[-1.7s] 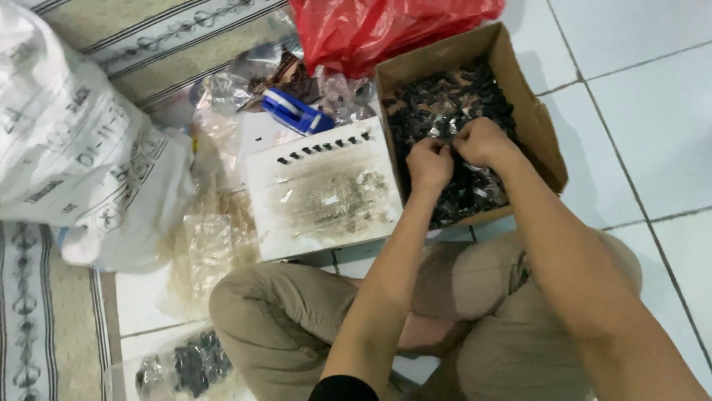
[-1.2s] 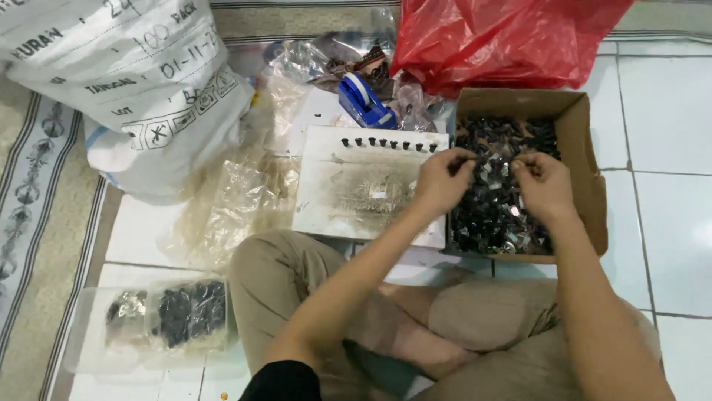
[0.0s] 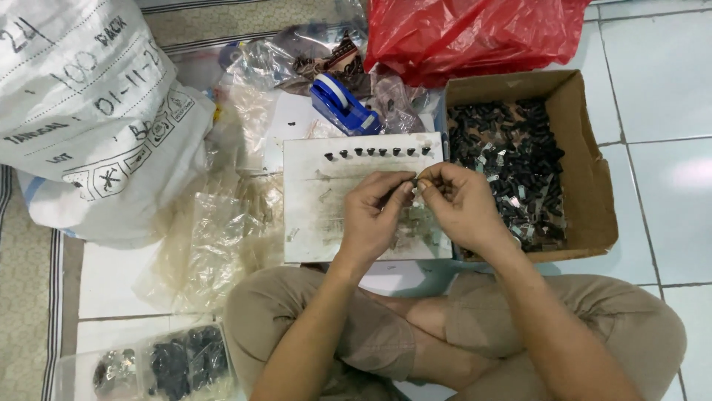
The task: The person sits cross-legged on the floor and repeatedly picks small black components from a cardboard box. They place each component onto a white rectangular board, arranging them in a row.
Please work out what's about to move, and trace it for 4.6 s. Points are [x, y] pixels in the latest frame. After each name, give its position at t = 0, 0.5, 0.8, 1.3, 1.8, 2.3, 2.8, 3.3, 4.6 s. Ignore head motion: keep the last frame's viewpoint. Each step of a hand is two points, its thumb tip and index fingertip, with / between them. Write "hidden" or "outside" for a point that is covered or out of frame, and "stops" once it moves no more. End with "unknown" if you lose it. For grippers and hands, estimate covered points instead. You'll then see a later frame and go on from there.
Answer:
small black component: [415, 180] [408, 168] [374, 168] [318, 153] [321, 156] [320, 162] stops
left hand: [408, 180]/[412, 170] [403, 173]/[405, 160] [351, 195]/[344, 159] [318, 212]/[299, 171] [323, 209]/[307, 171] [323, 178]/[304, 157] [487, 213]/[489, 213] [490, 209]/[490, 209] [392, 194]/[402, 183]
right hand: [421, 183]/[414, 184] [411, 180]/[414, 164] [383, 171]/[383, 160] [327, 162]/[325, 154] [332, 164]/[328, 155] [396, 146]/[398, 127] [515, 217]/[510, 213] [509, 204]/[504, 198] [425, 193]/[421, 186]

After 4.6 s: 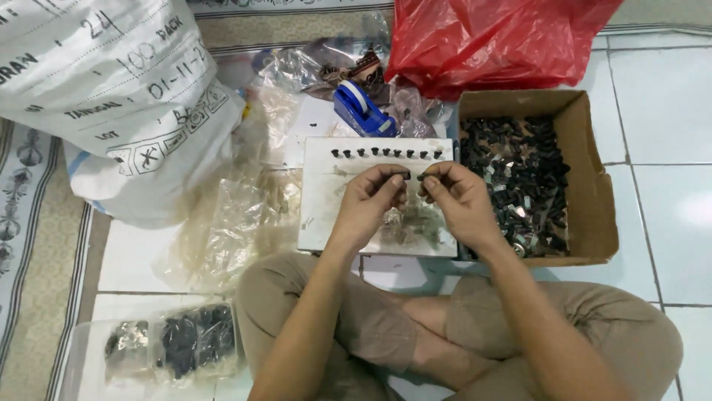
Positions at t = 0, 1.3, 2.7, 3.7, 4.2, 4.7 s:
small black component: [422, 177] [382, 151] [328, 157] stops
left hand: [397, 179]/[406, 170] [364, 159]/[364, 141] [321, 194]/[301, 167] [486, 201]/[486, 198] [491, 205]/[491, 200] [498, 214]/[497, 214]
right hand: [427, 180]/[424, 175] [390, 150]/[392, 143] [346, 155]/[339, 141] [517, 209]/[509, 202] [512, 199]/[511, 195] [509, 209]/[519, 203]

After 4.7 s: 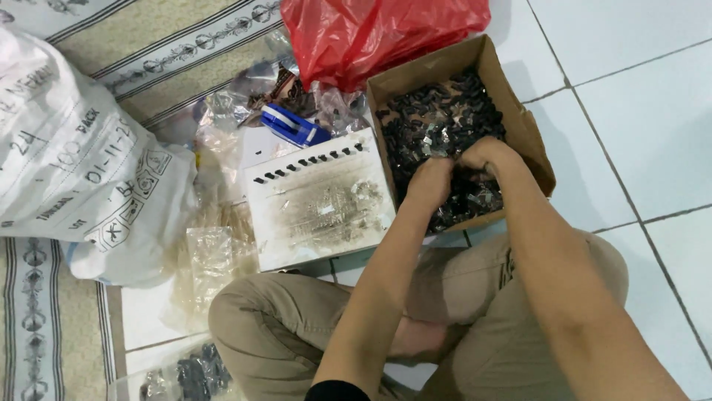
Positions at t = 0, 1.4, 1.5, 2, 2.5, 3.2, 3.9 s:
left hand: [447, 178]/[449, 178] [354, 172]/[356, 164] [352, 170]/[354, 163] [349, 169]/[351, 162] [352, 169]/[351, 162] [359, 172]/[360, 163] [374, 184]/[364, 162]
right hand: [457, 170]/[471, 160] [367, 162]/[368, 150] [367, 159]/[367, 149] [364, 160]/[364, 152] [359, 165]/[356, 158] [368, 169]/[361, 157] [381, 159]/[376, 156]

